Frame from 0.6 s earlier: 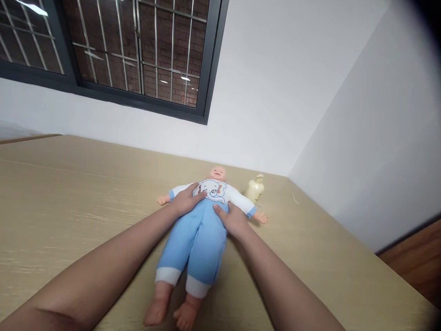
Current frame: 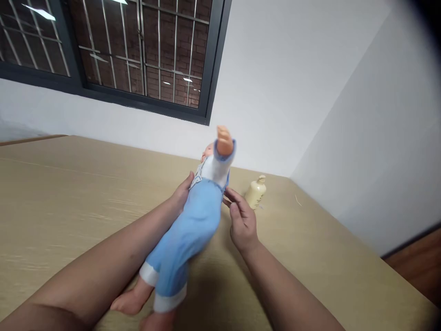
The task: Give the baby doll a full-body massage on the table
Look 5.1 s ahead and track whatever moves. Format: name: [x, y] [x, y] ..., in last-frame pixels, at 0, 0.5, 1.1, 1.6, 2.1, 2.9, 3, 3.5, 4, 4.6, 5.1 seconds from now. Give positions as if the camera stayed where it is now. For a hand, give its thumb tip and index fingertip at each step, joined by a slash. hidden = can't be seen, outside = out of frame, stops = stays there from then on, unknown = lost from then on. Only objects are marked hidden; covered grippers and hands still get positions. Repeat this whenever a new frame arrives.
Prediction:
baby doll in blue overalls: [202, 204] [194, 196] [210, 203] [202, 218] [200, 223] [199, 232] [197, 239] stops
right hand: [233, 204]/[227, 190] [233, 198]/[215, 197] [235, 196]/[231, 188] [214, 207]/[220, 200] [212, 209]/[217, 204] [209, 217]/[208, 220] [208, 219]/[211, 226] [209, 216]/[208, 219] [210, 211]/[208, 212] stops

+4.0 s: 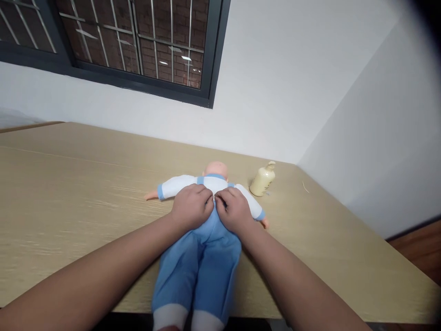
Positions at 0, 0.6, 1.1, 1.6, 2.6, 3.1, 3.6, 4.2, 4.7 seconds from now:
left hand: [211, 198]/[210, 201] [212, 197]/[212, 199] [216, 197]/[211, 199] [215, 197]/[216, 191] [216, 197]/[214, 180] [216, 196]/[215, 186] [217, 196]/[217, 182] [217, 196]/[217, 187] [216, 197]/[216, 186]
right hand: [218, 199]/[215, 200] [220, 196]/[217, 198] [219, 197]/[215, 198] [219, 196]/[215, 190] [218, 194]/[220, 181] [218, 194]/[217, 186] [218, 194]/[220, 184] stops

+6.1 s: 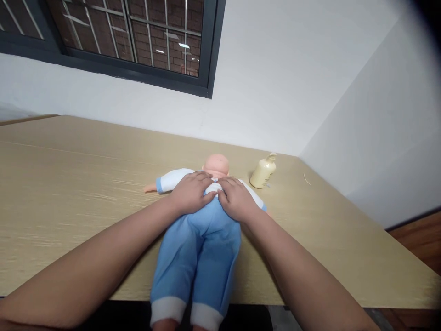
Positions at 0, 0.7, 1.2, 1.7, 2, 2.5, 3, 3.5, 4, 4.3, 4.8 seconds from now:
baby doll in blue overalls: [206, 218] [206, 218] [206, 218] [206, 219] [206, 218] [206, 218] [206, 218] [206, 218] [206, 219] [205, 218] [207, 229]
left hand: [216, 192]/[216, 181] [216, 191]/[214, 187] [215, 191]/[215, 184] [215, 191]/[214, 186] [210, 186]/[210, 171] [211, 189]/[214, 176] [211, 189]/[213, 175] [211, 188]/[210, 175] [206, 183]/[203, 180] [202, 175]/[195, 185] [207, 181]/[205, 184]
right hand: [220, 191]/[215, 183] [221, 192]/[216, 187] [222, 193]/[215, 187] [221, 193]/[215, 186] [222, 192]/[218, 179] [220, 194]/[219, 180] [220, 192]/[220, 177] [219, 189]/[222, 178] [233, 184]/[233, 191] [230, 185]/[229, 180] [226, 184]/[228, 193]

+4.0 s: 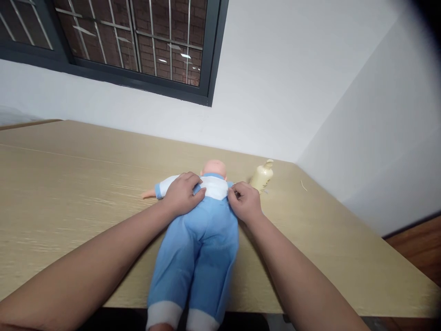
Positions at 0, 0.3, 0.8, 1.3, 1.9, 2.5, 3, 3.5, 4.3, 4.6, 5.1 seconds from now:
baby doll in blue overalls: [204, 224] [204, 223] [205, 234] [206, 244] [206, 246] [206, 246] [205, 247] [206, 238] [208, 211] stops
left hand: [205, 189]/[202, 185] [201, 181]/[194, 190] [206, 186]/[204, 189] [206, 197]/[206, 198] [200, 202]/[208, 194] [205, 198]/[206, 199] [203, 200]/[200, 194] [201, 208]/[200, 178] [203, 190]/[194, 170] [200, 189]/[193, 169] [193, 185]/[188, 162]
right hand: [231, 190]/[231, 197] [228, 191]/[227, 186] [225, 190]/[226, 198] [222, 197]/[222, 202] [227, 207]/[225, 200] [233, 203]/[229, 202] [227, 209]/[227, 209] [228, 216]/[225, 198] [240, 195]/[235, 184] [238, 194]/[235, 182] [235, 197]/[232, 184]

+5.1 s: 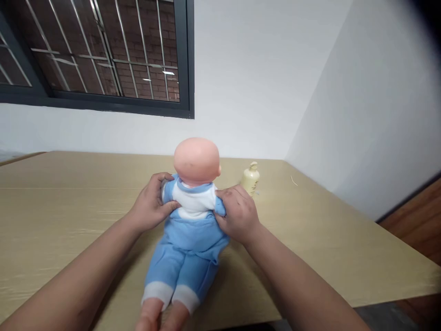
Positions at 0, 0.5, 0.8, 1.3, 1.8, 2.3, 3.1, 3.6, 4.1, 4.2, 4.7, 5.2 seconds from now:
baby doll in blue overalls: [191, 228] [189, 229] [192, 237] [194, 252] stops
left hand: [178, 201]/[170, 179] [179, 201]/[172, 179] [183, 203]/[179, 185] [187, 202]/[185, 208] [193, 200]/[194, 203] [191, 207]/[194, 207] [191, 204]/[194, 205] [189, 204]/[192, 207] [192, 199]/[190, 201] [192, 200]/[191, 200] [186, 205]/[184, 209] [183, 202]/[181, 203]
right hand: [219, 207]/[213, 195] [217, 208]/[212, 193] [214, 209]/[214, 189] [215, 223]/[211, 204] [209, 202]/[211, 209] [207, 207]/[206, 208] [209, 205]/[206, 206] [211, 206]/[208, 208] [209, 200]/[212, 200] [208, 200]/[211, 200] [211, 204]/[214, 208] [214, 200]/[217, 203]

